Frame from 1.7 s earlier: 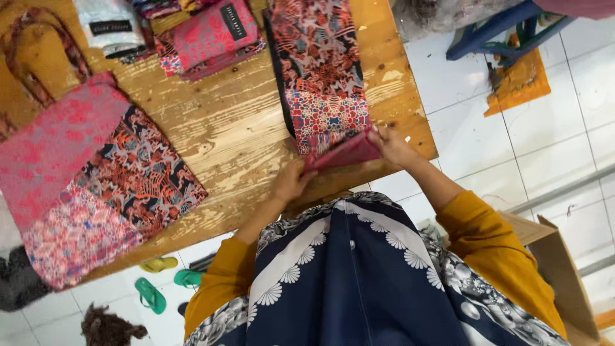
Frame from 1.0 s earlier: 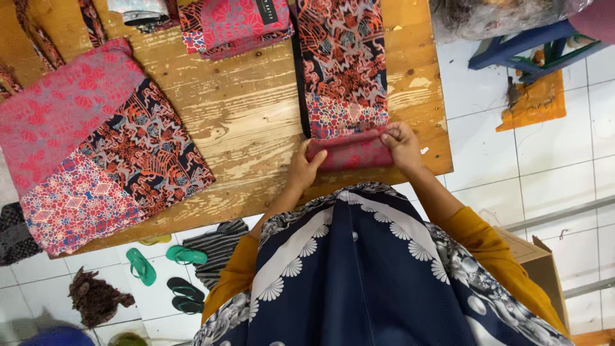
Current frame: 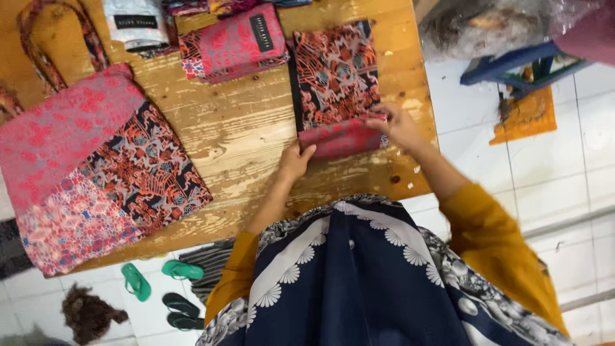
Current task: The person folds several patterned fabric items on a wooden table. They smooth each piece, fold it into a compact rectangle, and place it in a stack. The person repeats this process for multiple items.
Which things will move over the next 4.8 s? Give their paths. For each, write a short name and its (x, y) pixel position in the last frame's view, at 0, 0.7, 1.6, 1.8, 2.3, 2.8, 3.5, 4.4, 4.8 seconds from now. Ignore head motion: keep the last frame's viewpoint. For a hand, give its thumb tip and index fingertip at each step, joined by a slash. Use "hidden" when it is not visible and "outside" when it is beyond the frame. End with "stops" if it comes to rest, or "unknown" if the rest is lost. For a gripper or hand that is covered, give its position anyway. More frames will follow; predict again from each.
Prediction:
pink patchwork batik tote bag: (340, 101) (342, 98) (342, 123) (345, 125) (344, 124) (343, 130) (337, 152) (334, 164) (341, 152)
left hand: (316, 144)/(311, 134) (326, 145)/(332, 136) (332, 153)/(325, 126) (332, 148)/(308, 112) (325, 147)/(339, 102) (326, 132)/(336, 111) (314, 150)/(304, 141) (309, 174)/(306, 157) (313, 179)/(319, 166)
right hand: (366, 126)/(368, 112) (372, 111)/(371, 93) (370, 111)/(350, 96) (374, 111)/(355, 100) (378, 87)/(371, 74) (372, 97)/(361, 79) (359, 166)/(355, 155) (366, 158)/(353, 137) (359, 160)/(357, 144)

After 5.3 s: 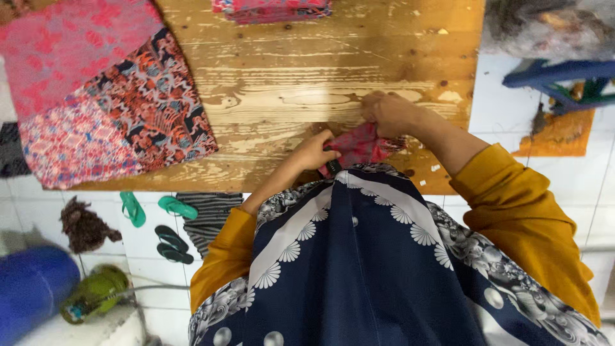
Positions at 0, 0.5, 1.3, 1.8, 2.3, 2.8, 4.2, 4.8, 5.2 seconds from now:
pink patchwork batik tote bag: (359, 149) (364, 157) (333, 137) (315, 126) (305, 105) (292, 79) (306, 67) (273, 56) (273, 56)
pink patchwork batik tote bag: (104, 91) (104, 91) (104, 91) (104, 91) (104, 91) (104, 91) (104, 91) (115, 119) (106, 118)
left hand: (338, 157)/(331, 144) (342, 171)/(331, 165) (320, 131)/(319, 122) (290, 94)/(292, 91) (286, 86)/(288, 81) (272, 110)/(277, 100) (290, 107)/(294, 81) (178, 189)/(192, 188) (122, 179)/(121, 175)
right hand: (376, 130)/(369, 123) (384, 151)/(371, 142) (338, 131)/(329, 103) (316, 120)/(322, 110) (317, 102)/(319, 89) (311, 100)/(305, 89) (338, 88)/(332, 79) (216, 152)/(229, 143) (179, 115)/(176, 110)

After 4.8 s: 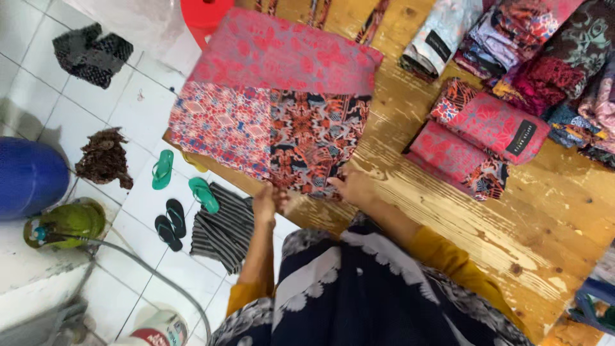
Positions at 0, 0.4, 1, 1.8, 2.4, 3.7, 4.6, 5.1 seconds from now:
pink patchwork batik tote bag: (277, 104) (267, 99) (242, 76) (450, 149) (498, 271) (450, 224) (486, 222) (480, 226)
left hand: (269, 185)/(278, 191) (222, 145)/(222, 141) (215, 137)/(241, 133) (248, 49)/(241, 6) (344, 241)/(353, 233) (378, 128)/(374, 116) (360, 183)/(357, 198) (355, 160)/(360, 160)
right hand: (335, 179)/(347, 177) (345, 138)/(347, 134) (298, 59)/(297, 47) outside outside/(562, 338) (553, 179)/(578, 174) (553, 257)/(550, 251) (579, 242)/(554, 225)

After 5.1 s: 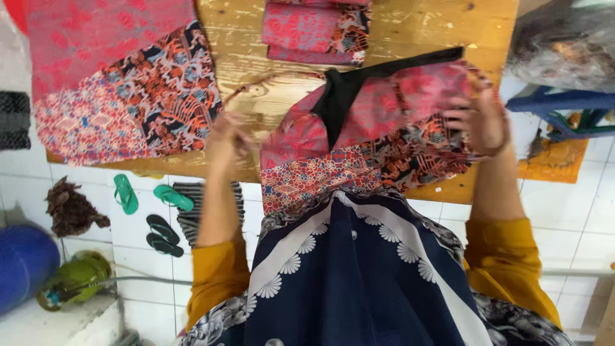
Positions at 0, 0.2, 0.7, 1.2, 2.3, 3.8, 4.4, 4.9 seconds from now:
pink patchwork batik tote bag: (365, 130) (369, 127) (346, 106) (337, 113) (340, 127) (354, 126) stops
left hand: (232, 120)/(241, 117) (154, 68)/(150, 66) (222, 174)/(218, 154) (247, 146)/(235, 142) (218, 99)/(224, 89) (257, 123)/(253, 100) (256, 90)/(244, 85) (256, 190)/(233, 180)
right hand: (488, 94)/(466, 87) (553, 61)/(546, 51) (476, 106)/(483, 80) (471, 137)/(476, 132) (448, 45)/(455, 26) (436, 88)/(429, 69) (433, 64)/(438, 39) (454, 195)/(471, 203)

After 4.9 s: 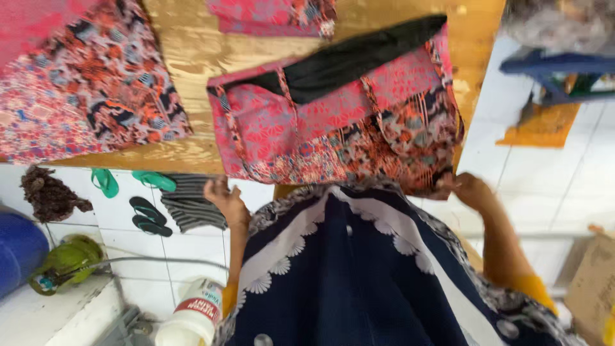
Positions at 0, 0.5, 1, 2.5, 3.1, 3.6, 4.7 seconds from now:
pink patchwork batik tote bag: (336, 115) (335, 115) (336, 114) (324, 93) (341, 107) (334, 129) (334, 129)
pink patchwork batik tote bag: (77, 72) (77, 72) (77, 72) (77, 72) (77, 72) (77, 72) outside
left hand: (238, 187)/(211, 179) (242, 196)/(224, 175) (247, 191)/(246, 167) (202, 93)/(189, 91) (245, 97)/(237, 86) (91, 143)/(70, 149) outside
right hand: (441, 181)/(458, 187) (444, 155)/(450, 125) (449, 189)/(423, 171) (420, 28)/(438, 2) (440, 67)/(432, 39) (344, 76)/(347, 59) outside

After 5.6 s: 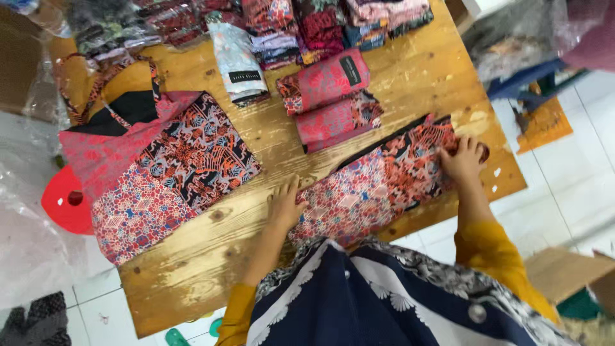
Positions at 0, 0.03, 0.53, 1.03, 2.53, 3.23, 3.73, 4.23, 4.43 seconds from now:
pink patchwork batik tote bag: (377, 183) (376, 186) (366, 198) (259, 209) (262, 202) (276, 201) (270, 211) (274, 209) (276, 205)
left hand: (308, 204)/(295, 176) (308, 206)/(295, 179) (298, 231)/(291, 220) (297, 265)/(291, 264) (189, 162)/(182, 156) (233, 180)/(234, 169) (204, 179)/(210, 164) (236, 181)/(233, 168) (221, 176)/(230, 166)
right hand: (434, 150)/(465, 131) (433, 151)/(463, 131) (431, 145)/(429, 138) (220, 161)/(206, 154) (225, 147)/(229, 142) (227, 135)/(229, 130) (229, 142)/(231, 141) (245, 113)/(246, 113) (232, 132)/(233, 129)

